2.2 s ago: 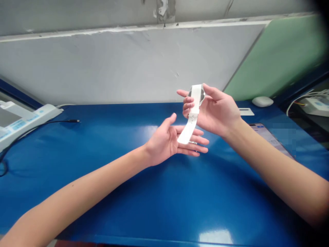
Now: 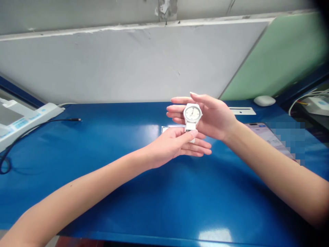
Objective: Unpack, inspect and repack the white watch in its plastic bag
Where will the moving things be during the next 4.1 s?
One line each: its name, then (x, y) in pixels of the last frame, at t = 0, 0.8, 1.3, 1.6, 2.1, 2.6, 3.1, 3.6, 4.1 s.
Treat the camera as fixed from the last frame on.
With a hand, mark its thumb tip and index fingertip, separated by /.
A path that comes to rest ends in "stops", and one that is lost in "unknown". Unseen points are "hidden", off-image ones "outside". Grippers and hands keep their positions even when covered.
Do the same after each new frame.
white wristwatch: (192, 114) (191, 113) (190, 114) (190, 115) (189, 116) (189, 117) (189, 116) (188, 113) (177, 115)
left hand: (204, 129)/(208, 140) (199, 126)/(203, 137) (198, 128)/(202, 138) (200, 128)/(201, 138) (197, 130)/(200, 138) (196, 129)/(200, 138) (195, 128)/(199, 137) (194, 125)/(194, 134) (175, 122)/(174, 130)
right hand: (189, 91)/(176, 101) (192, 89)/(177, 99) (190, 91)/(176, 100) (190, 94)/(176, 101) (186, 96)/(175, 103) (185, 99)/(175, 103) (186, 98)/(175, 103) (187, 97)/(177, 103) (188, 94)/(180, 105)

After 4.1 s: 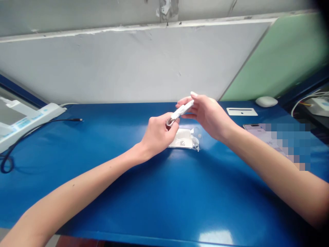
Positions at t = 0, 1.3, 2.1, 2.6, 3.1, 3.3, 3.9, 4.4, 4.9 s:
white wristwatch: (177, 115) (203, 139) (204, 138) (196, 139) (196, 139) (194, 140) hidden hidden hidden
left hand: (176, 122)/(175, 130) (189, 153)/(183, 135) (187, 151)/(184, 132) (187, 151)/(184, 132) (188, 152)/(185, 132) (187, 151)/(185, 133) (187, 151)/(185, 133) (187, 151)/(185, 132) (187, 150)/(189, 131)
right hand: (188, 95)/(181, 106) (206, 138)/(201, 138) (200, 135)/(200, 132) (208, 142)/(196, 138) (205, 140)/(200, 137) (203, 144)/(195, 141) (203, 140)/(197, 138) (199, 147)/(192, 144) (196, 149)/(190, 146)

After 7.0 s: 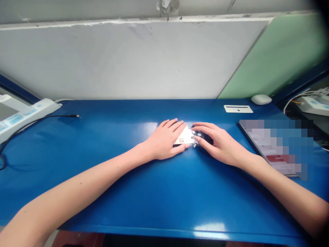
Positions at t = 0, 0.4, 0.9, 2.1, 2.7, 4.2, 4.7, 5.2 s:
left hand: (188, 146)/(187, 126) (188, 146)/(187, 126) (189, 147)/(187, 126) (189, 147)/(185, 126) (189, 146)/(186, 126) (188, 147)/(187, 127) (181, 149)/(179, 126) (175, 144)/(171, 126)
right hand: (196, 139)/(190, 132) (198, 134)/(194, 122) (200, 127)/(194, 128) (197, 143)/(188, 132) (196, 141)/(190, 134) (195, 138)/(189, 136) (191, 146)/(185, 130) (199, 134)/(188, 127)

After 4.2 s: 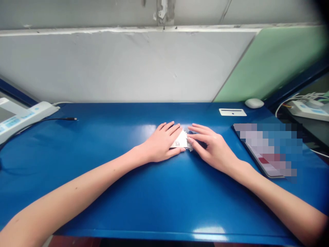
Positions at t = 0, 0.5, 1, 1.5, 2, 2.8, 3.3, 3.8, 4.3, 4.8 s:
white wristwatch: hidden hidden hidden hidden (197, 132) (186, 141) (183, 138) (182, 136) stops
clear plastic bag with white label: (179, 140) (178, 140) (176, 138) (179, 139) (196, 140) (186, 147) (184, 142) (183, 141) stops
left hand: (185, 150)/(184, 130) (177, 152)/(176, 129) (172, 148)/(168, 129) (169, 143)/(171, 129) (169, 140)/(169, 128) (172, 151)/(174, 128) (179, 161)/(179, 126) (176, 160)/(178, 126) (177, 155)/(178, 125) (175, 156)/(177, 125)
right hand: (191, 142)/(185, 139) (187, 149)/(182, 134) (195, 138)/(184, 131) (198, 137)/(188, 134) (204, 124)/(201, 128) (191, 157)/(185, 129) (185, 155)/(184, 126) (190, 154)/(187, 125) stops

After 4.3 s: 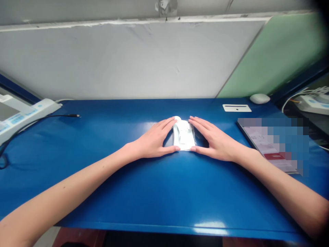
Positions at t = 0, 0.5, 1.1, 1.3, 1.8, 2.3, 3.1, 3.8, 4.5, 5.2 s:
left hand: (180, 150)/(180, 121) (178, 151)/(179, 121) (178, 150)/(179, 121) (176, 148)/(179, 121) (170, 137)/(176, 124) (172, 138)/(177, 124) (177, 148)/(177, 124) (172, 148)/(179, 127) (173, 143)/(178, 126) (171, 138)/(176, 117)
right hand: (192, 149)/(189, 121) (193, 150)/(189, 120) (193, 150)/(189, 120) (194, 144)/(189, 120) (195, 138)/(191, 123) (195, 138)/(191, 123) (196, 137)/(191, 126) (194, 146)/(187, 126) (194, 144)/(188, 126) (200, 136)/(191, 131)

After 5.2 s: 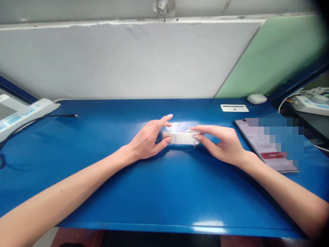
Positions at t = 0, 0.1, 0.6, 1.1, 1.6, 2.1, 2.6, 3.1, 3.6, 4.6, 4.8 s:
left hand: (169, 138)/(174, 117) (168, 137)/(171, 112) (173, 149)/(177, 122) (173, 146)/(172, 125) stops
right hand: (197, 136)/(189, 131) (198, 133)/(192, 127) (195, 133)/(190, 128) (189, 142)/(186, 125) (190, 144)/(187, 124) unknown

